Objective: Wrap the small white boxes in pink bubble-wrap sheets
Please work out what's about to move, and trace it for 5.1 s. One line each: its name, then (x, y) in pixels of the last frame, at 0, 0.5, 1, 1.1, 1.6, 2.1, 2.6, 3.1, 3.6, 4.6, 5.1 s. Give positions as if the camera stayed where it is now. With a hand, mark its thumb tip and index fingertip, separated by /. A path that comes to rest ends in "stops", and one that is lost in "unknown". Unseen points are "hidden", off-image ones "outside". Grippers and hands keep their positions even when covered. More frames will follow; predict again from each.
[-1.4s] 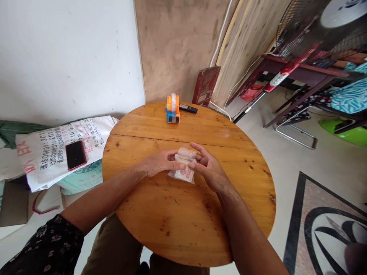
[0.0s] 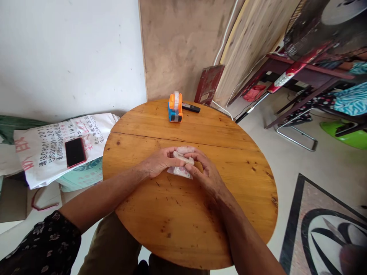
small white box with red logo: (182, 168) (185, 171) (182, 170) (182, 171) (183, 175) (184, 177) (182, 175) (180, 170) (178, 169) (178, 170) (176, 171)
pink bubble-wrap sheet: (182, 163) (185, 168) (182, 168) (183, 168) (184, 172) (184, 174) (183, 172) (180, 170) (178, 169) stops
left hand: (188, 163)/(190, 153) (189, 170)/(188, 157) (187, 165)/(186, 160) (187, 166)/(187, 161) (189, 174)/(190, 166) (188, 177)/(188, 165) (188, 171)/(187, 166) (183, 162)/(183, 164) (177, 162)/(181, 160) stops
right hand: (187, 164)/(185, 159) (196, 155)/(191, 162) (194, 157)/(189, 163) (196, 155)/(189, 160) (199, 154)/(197, 160) (195, 158)/(195, 157) (196, 159)/(195, 163) (189, 162)/(183, 163) (187, 162)/(181, 163) (184, 165)/(180, 163) (183, 166)/(178, 166)

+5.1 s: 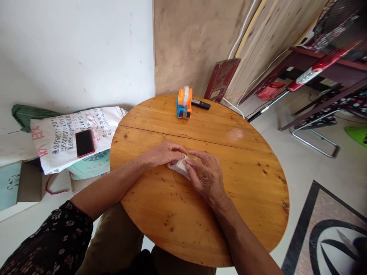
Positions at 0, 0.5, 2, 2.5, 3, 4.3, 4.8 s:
small white box with red logo: (181, 167) (185, 166) (183, 165) (187, 169) (189, 173) (180, 176) (182, 177)
pink bubble-wrap sheet: (181, 167) (185, 166) (183, 165) (186, 168) (192, 168) (184, 167) (184, 171)
left hand: (183, 157)/(188, 156) (184, 157)/(187, 156) (181, 152)/(184, 153) (187, 167)/(190, 156) (187, 175)/(194, 144) (184, 158)/(190, 152) (189, 163)/(197, 151)
right hand: (189, 163)/(184, 163) (200, 161)/(196, 157) (190, 163)/(188, 164) (200, 157)/(199, 160) (217, 146)/(212, 146) (216, 148)/(217, 148) (195, 154)/(195, 157)

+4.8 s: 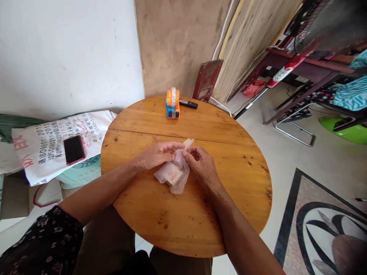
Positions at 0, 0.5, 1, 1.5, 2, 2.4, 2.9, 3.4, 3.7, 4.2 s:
small white box with red logo: (173, 175) (170, 170) (170, 165) (176, 161) stops
pink bubble-wrap sheet: (175, 169) (179, 159) (182, 154) (183, 152) (182, 151) (182, 152) (184, 152) (174, 164) (174, 164) (175, 161)
left hand: (178, 160)/(186, 149) (172, 146)/(176, 139) (178, 154)/(175, 137) (166, 137)/(165, 140) (164, 144)/(164, 144) (161, 138)/(164, 128) (168, 157)/(172, 157) unknown
right hand: (184, 151)/(185, 154) (202, 144)/(203, 150) (199, 142)/(198, 146) (206, 140)/(205, 145) (205, 143)/(205, 146) (206, 147)/(206, 143) (205, 146)/(205, 143) (204, 146)/(204, 142) (204, 147)/(204, 141) (202, 144)/(204, 138)

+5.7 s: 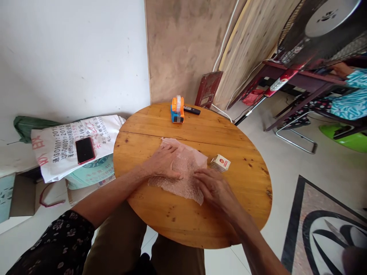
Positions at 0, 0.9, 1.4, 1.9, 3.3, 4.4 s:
small white box with red logo: (221, 163) (221, 163) (221, 163) (221, 163) (181, 156) (184, 158)
left hand: (181, 178)/(183, 149) (176, 164)/(172, 150) (177, 167)/(178, 153) (178, 176)/(181, 157) (167, 160)/(177, 137) (165, 159)/(176, 141)
right hand: (198, 177)/(191, 175) (189, 154)/(190, 147) (194, 154)/(190, 146) (196, 155)/(191, 146) (182, 166)/(181, 147) (184, 161)/(183, 147)

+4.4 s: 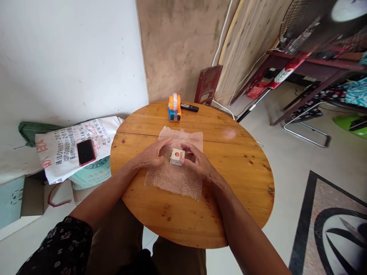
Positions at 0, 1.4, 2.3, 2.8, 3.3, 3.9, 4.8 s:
pink bubble-wrap sheet: (176, 164) (183, 151) (181, 152) (179, 150) (179, 150) (182, 149) (186, 150)
left hand: (161, 158)/(173, 139) (176, 151)/(174, 151) (177, 153)/(173, 152) (169, 151)/(168, 147) (160, 155)/(155, 148) (170, 154)/(165, 151) (177, 158)/(178, 159)
right hand: (180, 159)/(180, 145) (199, 143)/(190, 140) (187, 153)/(183, 151) (179, 161)/(176, 155) (178, 161)/(174, 156) (178, 162)/(173, 157) (178, 162)/(178, 145)

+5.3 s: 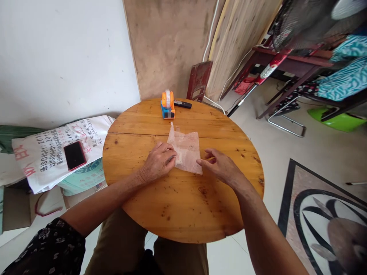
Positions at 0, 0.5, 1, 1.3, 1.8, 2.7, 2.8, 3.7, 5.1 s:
pink bubble-wrap sheet: (185, 150) (184, 149) (178, 145) (176, 145) (178, 145) (180, 148) (180, 148) (180, 150) (179, 145)
left hand: (173, 156)/(177, 157) (174, 156)/(179, 157) (174, 156)/(178, 157) (172, 158)/(177, 147) (174, 157)/(175, 157) (174, 161)/(176, 156) (174, 161)/(177, 156) (174, 161)/(185, 153) (174, 160)/(181, 155)
right hand: (197, 159)/(201, 151) (192, 156)/(197, 144) (178, 148)/(185, 137) (183, 157)/(185, 137) (185, 156)/(183, 138) (185, 127)/(181, 121) (184, 128)/(179, 122) (183, 134)/(185, 132) (179, 127)/(182, 129)

